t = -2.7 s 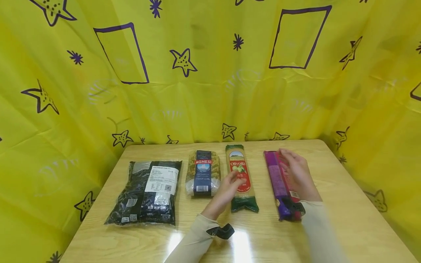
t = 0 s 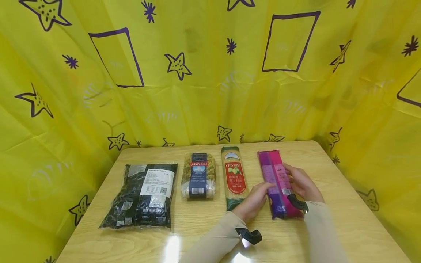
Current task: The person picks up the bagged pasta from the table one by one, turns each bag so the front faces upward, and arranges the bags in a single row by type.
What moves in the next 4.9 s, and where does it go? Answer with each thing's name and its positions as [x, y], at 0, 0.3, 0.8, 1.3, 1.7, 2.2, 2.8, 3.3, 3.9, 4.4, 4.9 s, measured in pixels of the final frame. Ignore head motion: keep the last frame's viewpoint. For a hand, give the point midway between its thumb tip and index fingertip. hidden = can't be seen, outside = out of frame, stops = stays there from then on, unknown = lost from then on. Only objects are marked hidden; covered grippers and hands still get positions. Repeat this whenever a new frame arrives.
pink and purple spaghetti bag: [278, 183] [278, 182] [276, 181] [277, 181] [277, 179] [274, 177] [271, 177] [268, 176] [265, 176] [262, 177] [259, 177]
left hand: [281, 185] [279, 183] [280, 186] [283, 187] [281, 186] [274, 186] [272, 185] [271, 184] [269, 184] stops
right hand: [285, 165] [286, 163] [289, 162] [292, 162] [292, 161] [284, 159] [278, 158] [271, 158] [268, 159] unknown

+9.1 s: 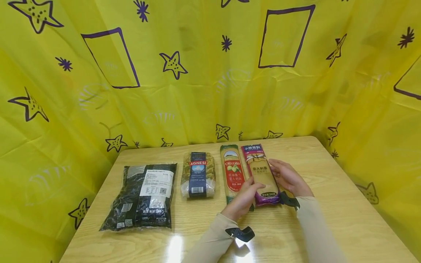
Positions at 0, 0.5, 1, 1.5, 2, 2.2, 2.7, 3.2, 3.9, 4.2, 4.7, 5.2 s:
left hand: [267, 180] [263, 177] [255, 170] [240, 167] [189, 158] [171, 157] [129, 162] [114, 179] [123, 185] [127, 186] [131, 189] [131, 193]
right hand: [273, 160] [276, 158] [272, 153] [256, 154] [232, 160] [220, 163] [191, 168] [177, 183] [173, 191] [173, 193] [169, 195] [167, 201]

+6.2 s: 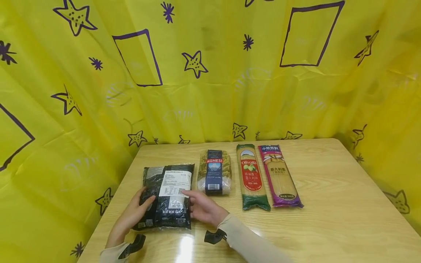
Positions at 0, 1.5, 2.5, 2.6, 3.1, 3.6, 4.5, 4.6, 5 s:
large black pasta bag: [166, 197] [167, 196] [169, 193] [168, 193] [168, 194] [164, 194] [155, 197] stops
right hand: [187, 191] [186, 183] [181, 180] [180, 179] [172, 184] [162, 191] [165, 198] [167, 197] [173, 196]

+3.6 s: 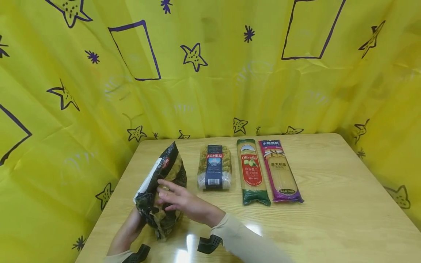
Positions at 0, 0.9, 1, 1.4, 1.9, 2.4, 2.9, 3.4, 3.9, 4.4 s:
large black pasta bag: [163, 191] [154, 194] [154, 193] [152, 195] [150, 195] [148, 197] [146, 198] [145, 200] [145, 203] [144, 208]
right hand: [162, 188] [164, 194] [166, 193] [173, 192] [178, 193] [179, 199] [178, 199] [177, 199] [176, 201] [173, 203]

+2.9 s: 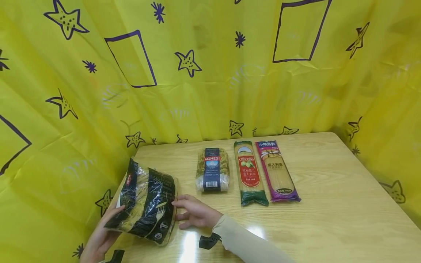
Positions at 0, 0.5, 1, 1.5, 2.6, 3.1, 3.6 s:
large black pasta bag: [145, 202] [144, 205] [143, 208] [143, 212] [147, 203] [154, 191] [161, 181]
left hand: [121, 203] [123, 205] [127, 212] [121, 218] [122, 216] [130, 215] [138, 203]
right hand: [177, 202] [176, 203] [175, 204] [172, 206] [174, 199] [180, 188] [186, 181]

